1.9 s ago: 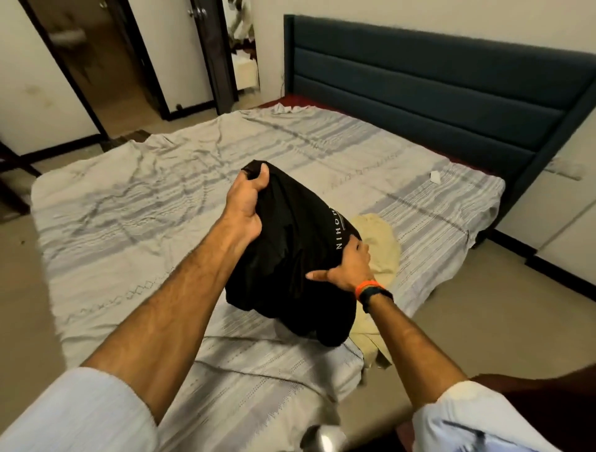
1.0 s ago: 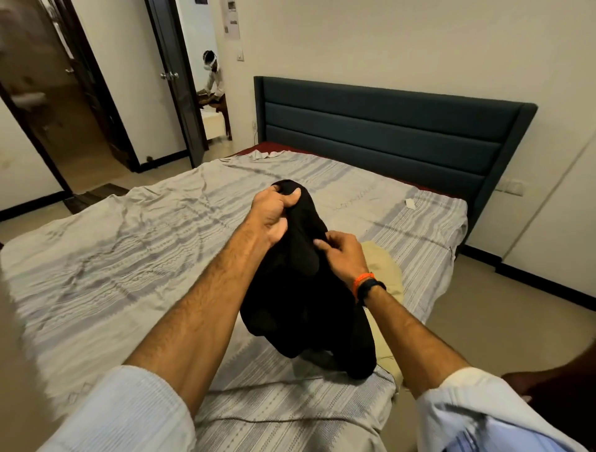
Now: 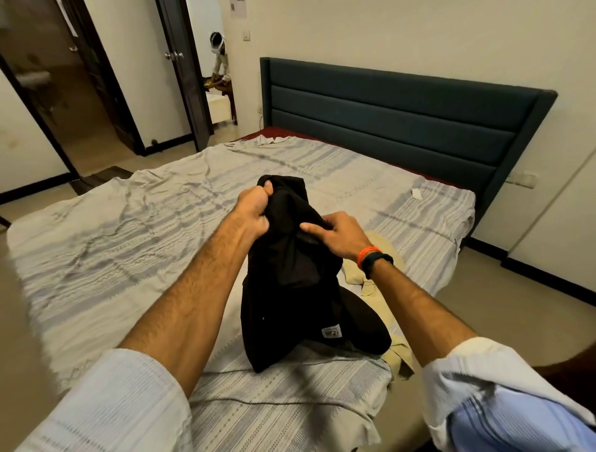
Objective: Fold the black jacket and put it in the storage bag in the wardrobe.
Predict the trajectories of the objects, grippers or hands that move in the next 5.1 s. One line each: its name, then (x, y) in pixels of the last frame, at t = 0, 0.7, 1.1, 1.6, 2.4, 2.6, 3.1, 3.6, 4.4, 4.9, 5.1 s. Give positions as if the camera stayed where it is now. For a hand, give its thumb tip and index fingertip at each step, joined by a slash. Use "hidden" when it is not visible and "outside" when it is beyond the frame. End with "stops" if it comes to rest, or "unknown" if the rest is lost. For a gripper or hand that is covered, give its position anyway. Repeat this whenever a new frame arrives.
black hooded jacket: (296, 280) (293, 285) (290, 310) (288, 309) (294, 293) (295, 300) (299, 286) (280, 293) (265, 293) (272, 275) (282, 304)
left hand: (273, 184)/(277, 192) (273, 260)/(284, 250) (264, 232)/(276, 231) (232, 255)/(242, 242) (256, 221)/(259, 223) (262, 267)/(259, 225) (220, 216)/(228, 232) (197, 219)/(190, 209) (148, 216)/(150, 213) (135, 177)/(135, 175) (138, 181)/(123, 172)
right hand: (297, 224)/(315, 241) (329, 175)/(310, 179) (294, 257)/(305, 265) (302, 249)/(298, 242) (330, 260)/(331, 229) (333, 235)/(331, 228) (338, 205)/(339, 202) (357, 211)/(350, 200) (357, 190)/(353, 186) (396, 127)/(391, 116) (411, 147)/(408, 138)

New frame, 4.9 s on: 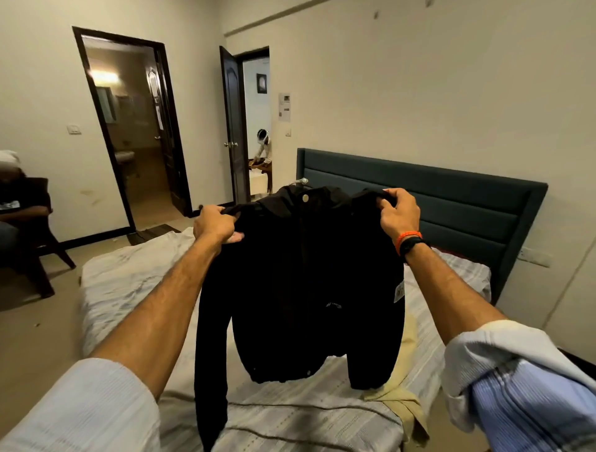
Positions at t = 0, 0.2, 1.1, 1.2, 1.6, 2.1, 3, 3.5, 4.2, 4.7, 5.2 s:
black hooded jacket: (305, 284) (311, 302) (289, 373) (285, 382) (273, 388) (274, 332) (274, 352) (276, 375) (277, 377) (275, 387) (275, 391)
left hand: (232, 219)/(231, 218) (237, 220)/(228, 215) (213, 287)/(200, 288) (221, 315)/(209, 317) (238, 349)/(227, 354) (247, 287)/(232, 283) (248, 410)/(230, 406) (241, 451)/outside (239, 447)/outside outside outside/(270, 448)
right hand: (385, 199)/(383, 193) (393, 210)/(392, 206) (353, 273)/(355, 269) (340, 303)/(343, 300) (321, 340)/(325, 340) (299, 279)/(309, 272) (301, 415)/(308, 404) (336, 428)/(359, 424) (346, 427)/(357, 429) outside outside/(290, 444)

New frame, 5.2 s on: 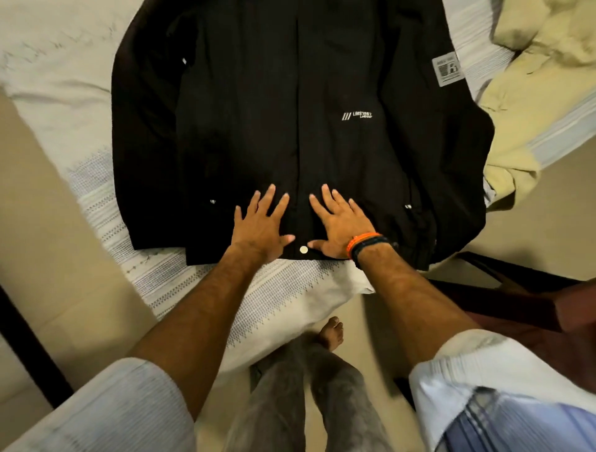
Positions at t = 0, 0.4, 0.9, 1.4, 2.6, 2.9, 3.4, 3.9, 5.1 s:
left hand: (293, 235)/(284, 193) (271, 196)/(254, 166) (321, 136)/(312, 87) (332, 90)/(329, 10) (354, 185)/(339, 134) (361, 222)/(346, 166) (340, 227)/(315, 185) (258, 210)/(235, 154) (253, 89)/(226, 19)
right hand: (309, 240)/(314, 193) (310, 183)/(321, 151) (352, 99)/(373, 80) (375, 19)/outside (389, 173)/(419, 158) (377, 211)/(405, 183) (373, 225)/(384, 186) (273, 211)/(275, 164) (272, 71)/(288, 21)

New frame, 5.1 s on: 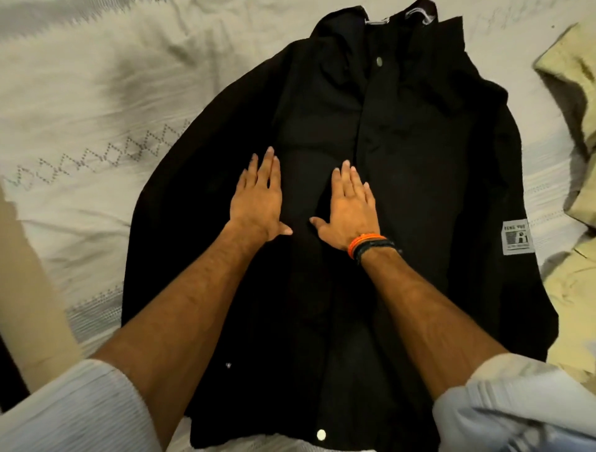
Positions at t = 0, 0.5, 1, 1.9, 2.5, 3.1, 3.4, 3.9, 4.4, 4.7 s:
black hooded jacket: (345, 233) (345, 233) (345, 233) (345, 233) (362, 271) (352, 275) (330, 255) (313, 263) (313, 268) (319, 254)
left hand: (289, 231)/(271, 155) (314, 288)/(288, 224) (409, 413)/(380, 346) (496, 406)/(473, 392) outside/(480, 420) outside/(482, 441) (294, 398)/(301, 392) (235, 394)/(235, 382) (219, 408)/(203, 378) (217, 428)/(191, 378)
right hand: (314, 217)/(341, 165) (323, 281)/(341, 231) (424, 415)/(445, 365) (507, 417)/(518, 395) outside outside outside/(293, 402) (260, 420)/(296, 407) (249, 423)/(278, 413) (259, 431)/(280, 409)

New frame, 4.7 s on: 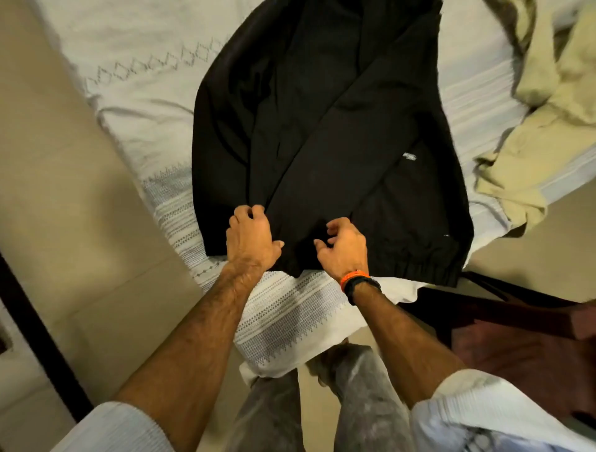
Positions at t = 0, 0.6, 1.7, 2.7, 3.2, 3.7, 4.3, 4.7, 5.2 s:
black hooded jacket: (337, 140) (337, 140) (337, 140) (337, 140) (347, 129) (349, 121) (357, 123) (350, 142) (347, 155)
left hand: (282, 242)/(258, 209) (372, 154)/(345, 119) (375, 120)/(354, 85) (223, 221)/(192, 214) (207, 188)/(205, 194) (214, 151)/(239, 173) (409, 182)/(376, 181) (446, 233)/(422, 230) (426, 239)/(394, 232)
right hand: (315, 242)/(328, 227) (377, 132)/(386, 108) (386, 102)/(388, 76) (247, 215)/(249, 191) (208, 246)/(223, 181) (210, 134)/(211, 129) (443, 177)/(444, 168) (464, 226)/(466, 224) (454, 237)/(460, 227)

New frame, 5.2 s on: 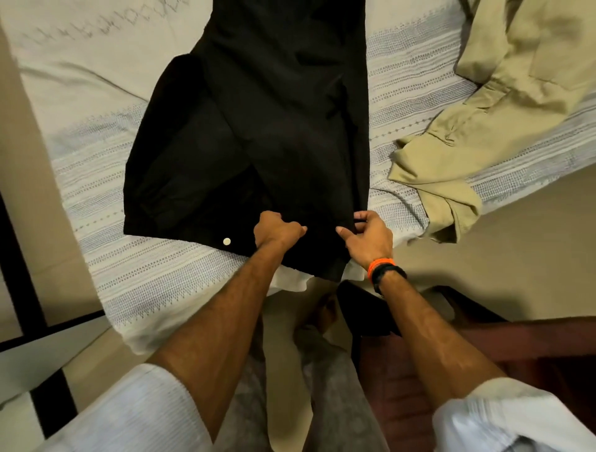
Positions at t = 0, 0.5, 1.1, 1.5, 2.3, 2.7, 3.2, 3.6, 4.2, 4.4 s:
black hooded jacket: (270, 135) (279, 117) (279, 117) (279, 117) (279, 117) (279, 85) (283, 83) (280, 45) (278, 45) (282, 56)
left hand: (303, 226)/(279, 215) (272, 147)/(247, 138) (233, 54)/(215, 24) (227, 66)/(197, 32) outside outside outside outside outside outside
right hand: (338, 227)/(353, 218) (314, 162)/(325, 144) (238, 37)/(238, 5) (213, 26)/outside outside outside outside outside outside outside

